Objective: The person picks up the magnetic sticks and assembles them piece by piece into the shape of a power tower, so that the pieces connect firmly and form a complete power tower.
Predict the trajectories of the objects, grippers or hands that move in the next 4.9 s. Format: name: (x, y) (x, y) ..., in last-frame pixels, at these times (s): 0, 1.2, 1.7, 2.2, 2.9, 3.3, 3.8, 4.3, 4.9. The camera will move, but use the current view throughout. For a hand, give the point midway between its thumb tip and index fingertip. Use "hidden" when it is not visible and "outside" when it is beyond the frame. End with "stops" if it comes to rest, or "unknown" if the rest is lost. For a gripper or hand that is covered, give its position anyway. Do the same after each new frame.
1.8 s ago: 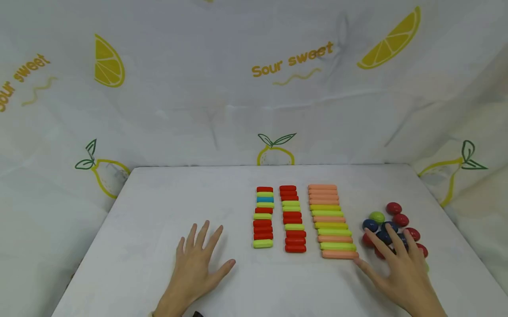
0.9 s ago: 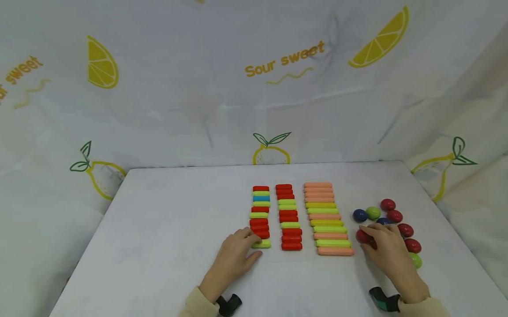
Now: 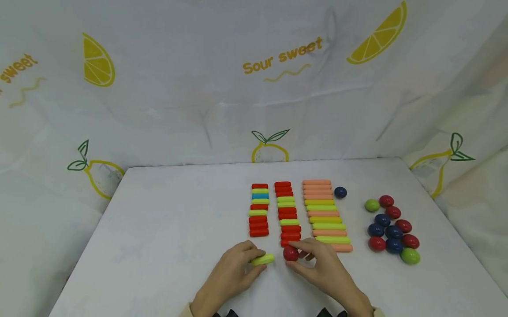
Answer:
short lime-green magnetic stick: (263, 260) (255, 263) (261, 273) (259, 273) (258, 275) (255, 277) (255, 274) (252, 268) (239, 273)
red magnetic ball: (291, 253) (268, 253) (248, 259) (244, 264) (240, 272) (238, 279) (239, 279) (237, 279) (237, 294)
dark blue magnetic ball: (341, 192) (341, 192) (338, 190) hidden hidden (338, 197) (288, 246) (267, 255) (241, 251)
left hand: (272, 264) (275, 258) (265, 264) (260, 269) (258, 277) (259, 283) (261, 280) (259, 274) (250, 256)
right hand: (293, 257) (303, 229) (339, 192) (337, 192) (346, 188) (340, 199) (289, 250) (267, 259) (261, 237)

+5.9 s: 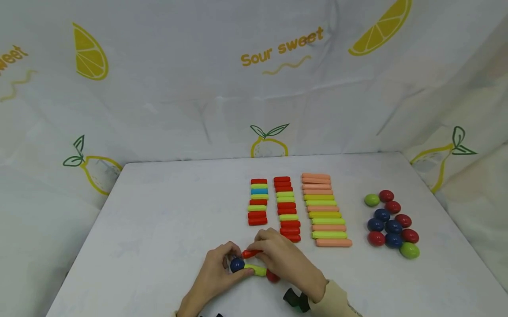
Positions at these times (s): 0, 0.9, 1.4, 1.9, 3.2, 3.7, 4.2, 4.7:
short lime-green magnetic stick: (256, 269) (257, 272) (256, 272) (257, 271) (252, 258) (249, 258) (248, 255) (250, 259)
red magnetic ball: (272, 276) (275, 273) (273, 272) (274, 271) (268, 257) (266, 259) (265, 255) (267, 261)
dark blue magnetic ball: (237, 265) (236, 268) (234, 269) (235, 269) (231, 257) stops
short red magnetic stick: (251, 253) (250, 256) (249, 256) (250, 256) (244, 244) (242, 244) stops
red magnetic ball: (376, 238) (376, 238) (376, 238) (333, 224) (255, 231) (254, 230) (253, 228) (250, 226)
short red magnetic stick: (257, 222) (257, 222) (257, 222) (257, 222) (255, 220) (253, 221) (266, 229) (257, 240)
left hand: (255, 266) (257, 260) (257, 262) (257, 262) (251, 249) (251, 244) stops
right hand: (257, 257) (326, 230) (376, 242) (334, 228) (261, 223) (261, 225) (269, 233) (261, 242)

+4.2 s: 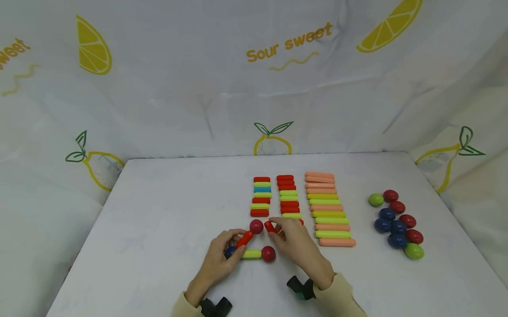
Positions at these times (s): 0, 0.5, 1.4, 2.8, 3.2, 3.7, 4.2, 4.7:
short lime-green magnetic stick: (252, 254) (253, 258) (257, 262) stops
red magnetic ball: (268, 254) (270, 260) (274, 259) stops
dark blue magnetic ball: (230, 252) (232, 254) (238, 264) stops
short red magnetic stick: (270, 228) (260, 239) (262, 245) stops
short red magnetic stick: (260, 213) (260, 213) (261, 218) (253, 228) stops
short lime-green magnetic stick: (260, 206) (260, 206) (260, 206) (260, 206) (261, 208) (246, 213) (239, 260) (235, 260)
left hand: (252, 241) (253, 242) (255, 242) (256, 225) (265, 213) (252, 216) (248, 264) (248, 270)
right hand: (273, 232) (264, 241) (266, 223) (273, 265) (277, 266) (276, 266) (275, 265) (272, 211)

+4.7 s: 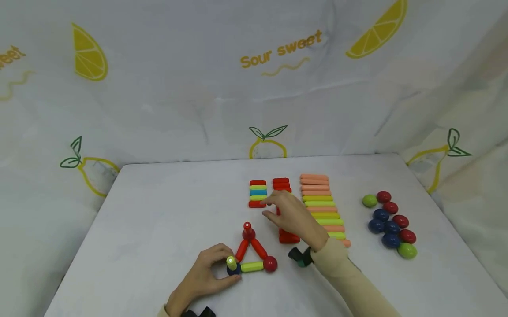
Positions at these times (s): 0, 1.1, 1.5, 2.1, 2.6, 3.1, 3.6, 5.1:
short lime-green magnetic stick: (252, 267) (247, 258) stops
dark blue magnetic ball: (234, 269) (229, 262) stops
short red magnetic stick: (241, 251) (236, 243) stops
short red magnetic stick: (259, 249) (251, 241) stops
short red magnetic stick: (248, 229) (240, 222) stops
short lime-green magnetic stick: (232, 263) (226, 254) stops
short red magnetic stick: (256, 204) (260, 240) (261, 248) stops
dark blue magnetic ball: (376, 226) (376, 226) (376, 226) (376, 226) (375, 223) (374, 221) (277, 203) (243, 212)
left hand: (245, 273) (241, 258) (243, 257) (242, 262) (241, 263) (241, 263) (242, 263) (241, 253)
right hand: (269, 214) (263, 245) (264, 255) (275, 250) (370, 221) (372, 219) (280, 206) (389, 235)

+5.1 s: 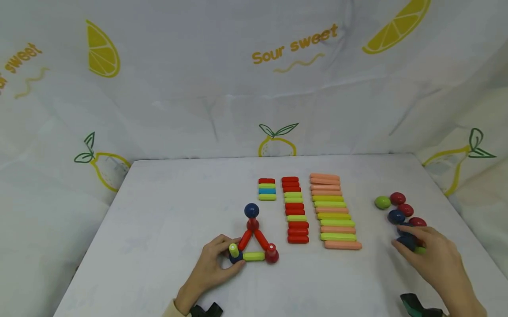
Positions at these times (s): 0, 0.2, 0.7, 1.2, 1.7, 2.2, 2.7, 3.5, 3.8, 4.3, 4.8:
short lime-green magnetic stick: (254, 256) (254, 256) (254, 256) (254, 256) (260, 259) (260, 260) (263, 265) (266, 244) (264, 240) stops
red magnetic ball: (271, 256) (271, 256) (271, 256) (271, 256) (275, 255) (278, 256) (272, 250) (259, 227) stops
dark blue magnetic ball: (236, 258) (236, 258) (236, 258) (236, 258) (243, 266) (243, 267) (253, 283) (273, 263) stops
short red magnetic stick: (245, 240) (245, 240) (245, 240) (245, 240) (247, 246) (247, 246) (244, 261) (254, 258) stops
red magnetic ball: (252, 226) (252, 226) (252, 226) (252, 226) (251, 230) (251, 231) (237, 245) (237, 254) stops
short red magnetic stick: (262, 240) (262, 240) (262, 240) (262, 240) (263, 241) (263, 241) (255, 247) (248, 241) stops
short red magnetic stick: (252, 220) (252, 220) (252, 220) (252, 220) (250, 225) (250, 226) (235, 242) hidden hidden hidden hidden
short lime-green magnetic stick: (233, 250) (233, 250) (233, 250) (233, 250) (240, 259) (241, 260) (250, 278) (272, 258) (272, 257) hidden hidden
dark blue magnetic ball: (252, 210) (252, 210) (252, 210) (252, 210) (248, 215) (248, 216) (232, 233) (230, 246) stops
green magnetic ball: (420, 251) (423, 254) (407, 242) (289, 236) (278, 241) (279, 242) (274, 238) (258, 214) stops
dark blue magnetic ball: (406, 242) (406, 242) (406, 242) (406, 242) (406, 242) (406, 242) (408, 241) (373, 232) (294, 239) (272, 252) (272, 252)
left hand: (249, 252) (250, 252) (250, 253) (250, 253) (239, 256) (252, 236) (246, 247) (245, 256) stops
right hand: (404, 239) (423, 258) (408, 242) (288, 240) (277, 248) (298, 243) (399, 232) (374, 234) (297, 244) (272, 258) (304, 248)

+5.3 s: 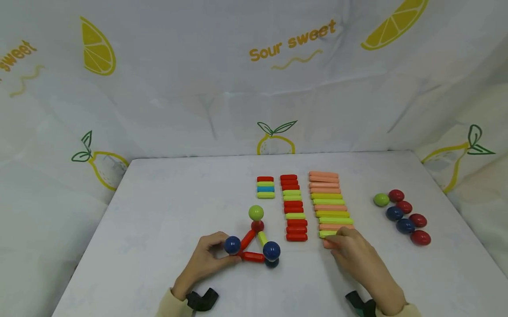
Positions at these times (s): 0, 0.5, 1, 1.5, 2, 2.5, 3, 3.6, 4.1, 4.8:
short lime-green magnetic stick: (263, 238) (263, 238) (264, 238) (264, 239) (263, 240) (252, 241) (254, 242) (256, 257) (253, 257) hidden
red magnetic ball: (257, 226) (257, 226) (257, 226) (257, 227) (257, 224) (258, 226) (262, 228) (273, 254) hidden hidden
dark blue magnetic ball: (272, 263) (272, 263) (273, 262) (263, 262) (253, 261) (244, 260) (244, 258) (238, 262) stops
red magnetic ball: (237, 254) (237, 254) (241, 257) (235, 247) (229, 238) (224, 229) (227, 227) (251, 226) stops
short red magnetic stick: (248, 240) (248, 240) (246, 244) (248, 237) (248, 238) (242, 227) (246, 227) (261, 238) stops
dark blue magnetic ball: (233, 245) (233, 245) (235, 247) (234, 247) (232, 245) (220, 216) (225, 212) (247, 213) stops
green magnetic ball: (256, 212) (256, 212) (256, 212) (256, 213) (256, 212) (257, 212) (262, 213) (275, 242) (272, 244) (272, 244)
dark blue magnetic ball: (271, 251) (271, 251) (274, 246) (270, 250) (274, 249) (240, 249) (240, 249) (234, 252) stops
long peach magnetic stick: (333, 244) (311, 225) (250, 230) (252, 249) (252, 251) (230, 233) (232, 230) (243, 233) stops
long lime-green magnetic stick: (329, 234) (329, 234) (329, 234) (329, 234) (329, 234) (329, 234) (333, 239) (273, 215) (256, 242) (256, 250)
left hand: (245, 255) (245, 255) (246, 258) (247, 258) (247, 257) (230, 238) (244, 242) (248, 250) (251, 253) (252, 253)
right hand: (335, 251) (310, 227) (252, 234) (251, 254) (257, 244) (329, 235) (334, 243) (278, 223) (253, 247) (253, 250)

